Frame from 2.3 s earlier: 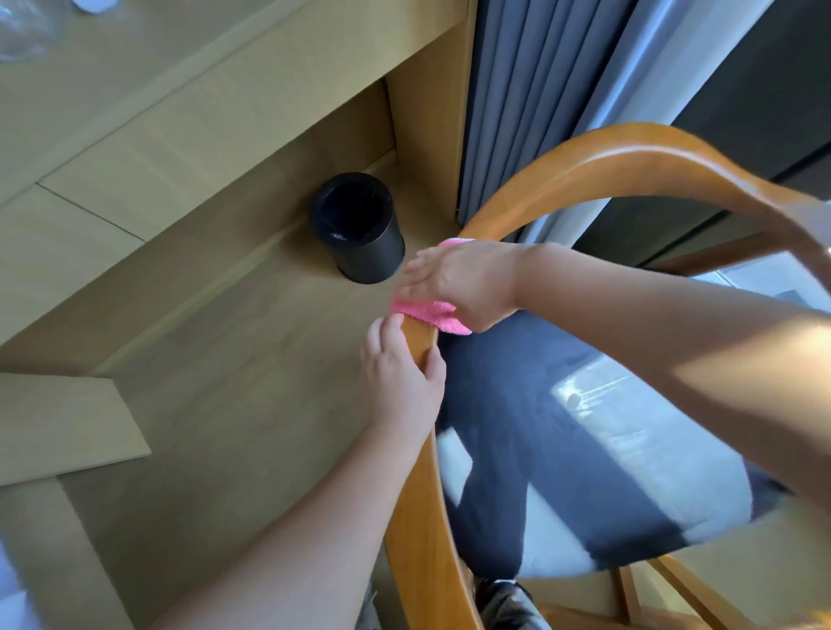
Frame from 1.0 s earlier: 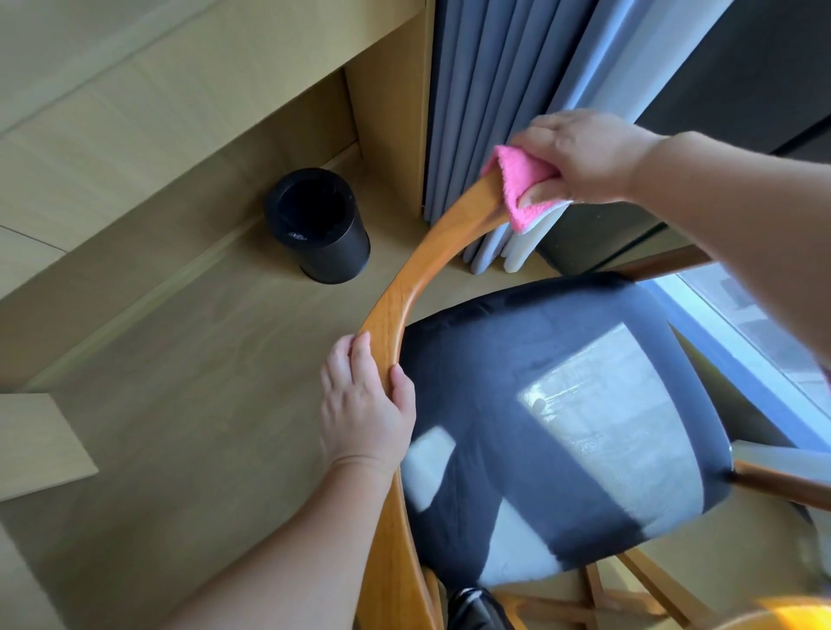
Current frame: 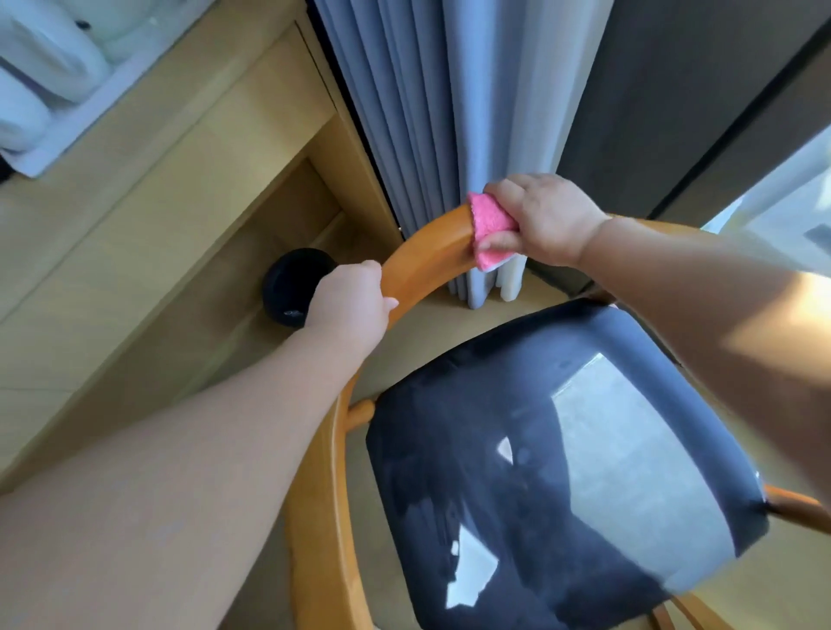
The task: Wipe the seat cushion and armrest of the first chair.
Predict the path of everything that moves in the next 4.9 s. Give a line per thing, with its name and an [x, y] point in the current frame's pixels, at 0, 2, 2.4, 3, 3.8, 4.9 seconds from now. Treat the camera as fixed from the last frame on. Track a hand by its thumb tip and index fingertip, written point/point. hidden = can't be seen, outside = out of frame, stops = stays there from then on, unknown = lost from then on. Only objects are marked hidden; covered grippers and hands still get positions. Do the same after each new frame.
pink cleaning cloth: [491, 230] hidden [700, 262] [735, 284] outside outside
left hand: [391, 291]/[369, 271] [531, 226]/[533, 179] [657, 255]/[666, 224] [656, 254]/[653, 232] [656, 253]/[651, 232] [654, 342]/[676, 324]

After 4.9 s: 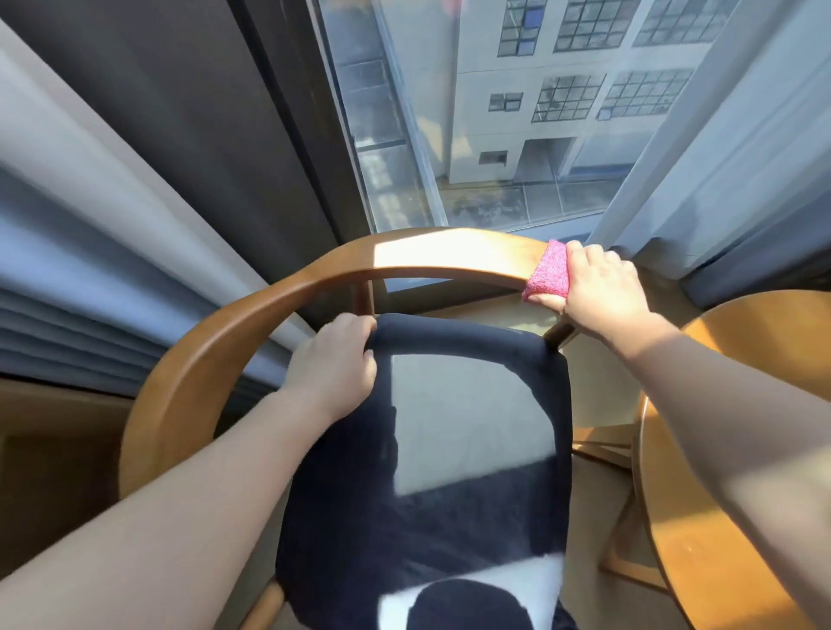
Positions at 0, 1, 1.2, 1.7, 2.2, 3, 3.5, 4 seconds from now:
pink cleaning cloth: [551, 273] [611, 312] [527, 361] [406, 456] [289, 476] [190, 519] [224, 397] [258, 342]
left hand: [373, 341]/[377, 317] [280, 524]/[295, 489] [260, 568]/[271, 530] outside outside outside outside outside
right hand: [527, 298]/[577, 257] [590, 354]/[610, 328] [528, 380]/[533, 371] [417, 455]/[414, 465] [287, 465]/[279, 480] [155, 567]/[190, 498] [149, 404]/[225, 370] [205, 327]/[274, 321]

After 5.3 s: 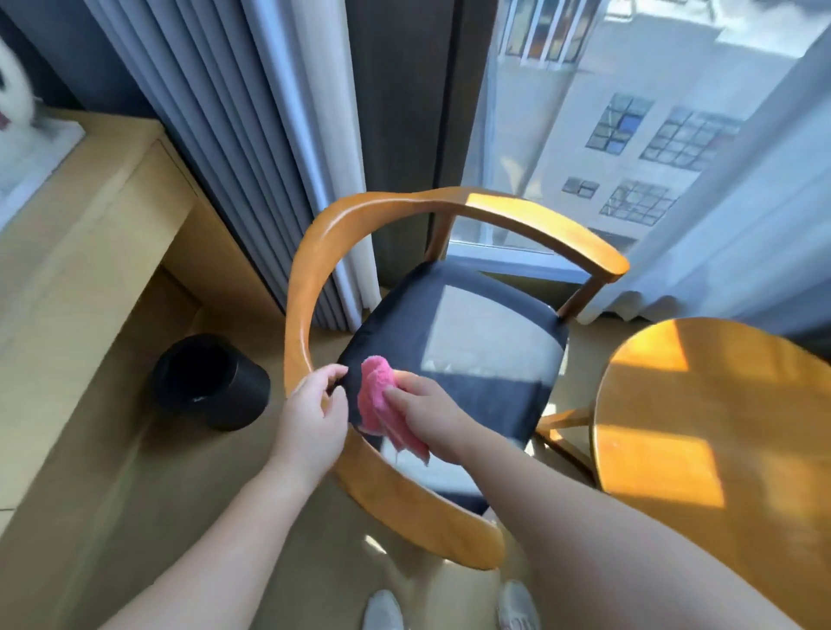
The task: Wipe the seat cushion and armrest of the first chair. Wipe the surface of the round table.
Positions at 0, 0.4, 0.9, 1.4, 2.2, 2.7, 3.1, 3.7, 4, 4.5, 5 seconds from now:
pink cleaning cloth: [382, 404] [572, 536] outside outside outside outside outside outside outside [791, 441] outside
left hand: [337, 384]/[346, 363] [580, 523]/[568, 499] outside outside outside outside outside [751, 585]/[712, 550] [727, 578]/[688, 542] stops
right hand: [383, 391]/[372, 408] [559, 520]/[517, 483] outside outside outside outside outside outside [810, 502]/[810, 467] [757, 439]/[756, 406] [809, 620]/[794, 571]

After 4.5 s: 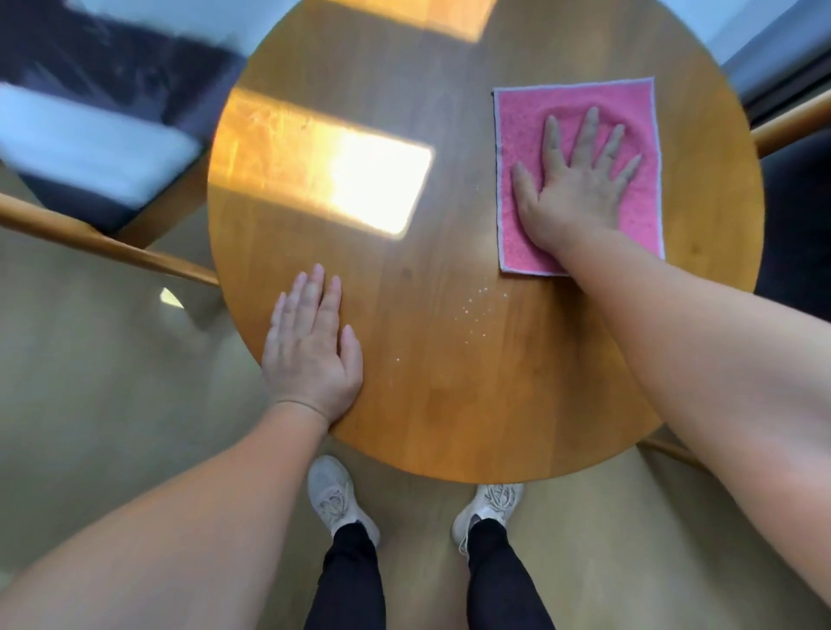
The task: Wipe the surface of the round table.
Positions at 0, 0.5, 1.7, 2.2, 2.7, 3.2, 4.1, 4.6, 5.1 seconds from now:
pink cleaning cloth: [578, 178] [491, 395] [488, 171] [417, 384] [361, 369] [405, 181] [332, 354] [294, 248] [347, 69]
left hand: [347, 322]/[327, 277] [344, 327]/[327, 276] [336, 322]/[330, 278] [284, 340]/[304, 293] [192, 339]/[245, 276] [185, 329]/[246, 289] [142, 342]/[205, 306] [113, 328]/[158, 291] [143, 326]/[179, 289]
right hand: [518, 163]/[554, 116] [436, 389]/[465, 340] [439, 174]/[449, 127] [371, 397]/[378, 346] [316, 404]/[317, 353] [360, 194]/[371, 166] [280, 359]/[311, 311] [249, 251]/[252, 203] [294, 62]/[305, 13]

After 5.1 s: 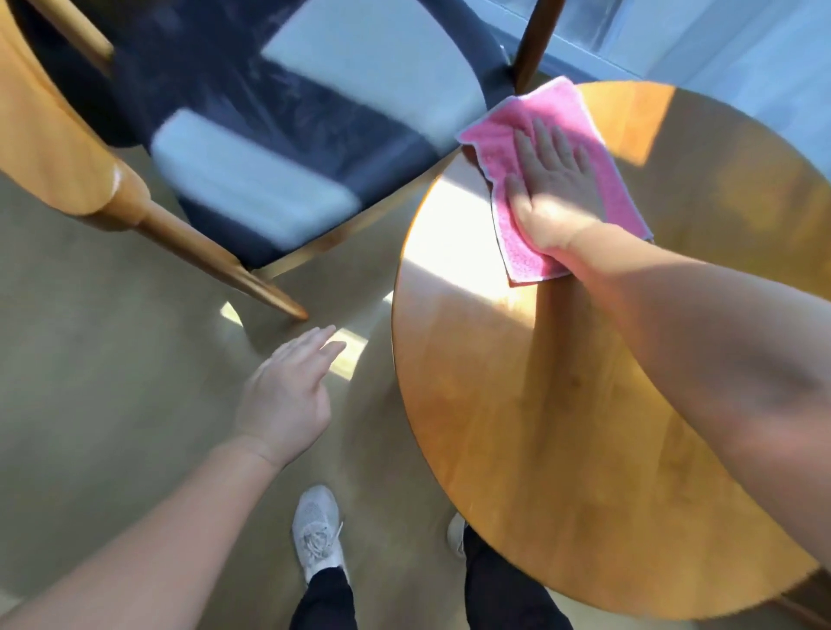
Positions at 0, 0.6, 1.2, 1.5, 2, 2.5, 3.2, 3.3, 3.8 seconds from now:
pink cleaning cloth: [552, 182] [446, 338] [505, 193] [589, 145] [628, 156] [674, 303] [668, 139] [674, 145] [753, 318]
left hand: [307, 385]/[337, 349] [282, 394]/[316, 346] [368, 313]/[388, 276] [488, 254]/[490, 228] [533, 243]/[521, 209] [551, 251]/[544, 223] [546, 251]/[547, 219] [546, 249]/[547, 219] [554, 252]/[547, 220]
right hand: [510, 168]/[522, 125] [393, 337]/[401, 285] [463, 178]/[462, 140] [558, 112]/[562, 78] [600, 130]/[603, 102] [643, 277]/[653, 253] [644, 103]/[654, 69] [650, 109]/[661, 74] [726, 283]/[740, 261]

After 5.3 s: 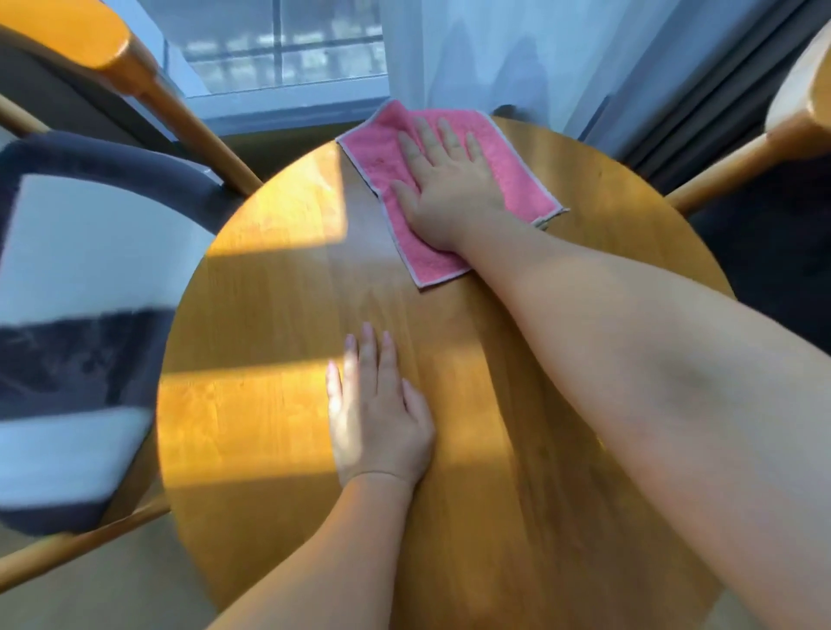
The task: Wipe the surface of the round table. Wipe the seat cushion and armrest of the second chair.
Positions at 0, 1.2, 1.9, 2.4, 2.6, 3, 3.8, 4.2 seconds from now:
pink cleaning cloth: [445, 188] [646, 262] [455, 162] [414, 332] [421, 448] outside hidden hidden
left hand: [401, 383]/[380, 339] [399, 379]/[373, 338] [403, 385]/[381, 343] [309, 459]/[316, 403] [208, 551]/[224, 486] outside unknown
right hand: [395, 177]/[404, 132] [593, 231]/[637, 190] [395, 133]/[397, 118] [361, 351]/[349, 302] [361, 479]/[363, 430] outside unknown

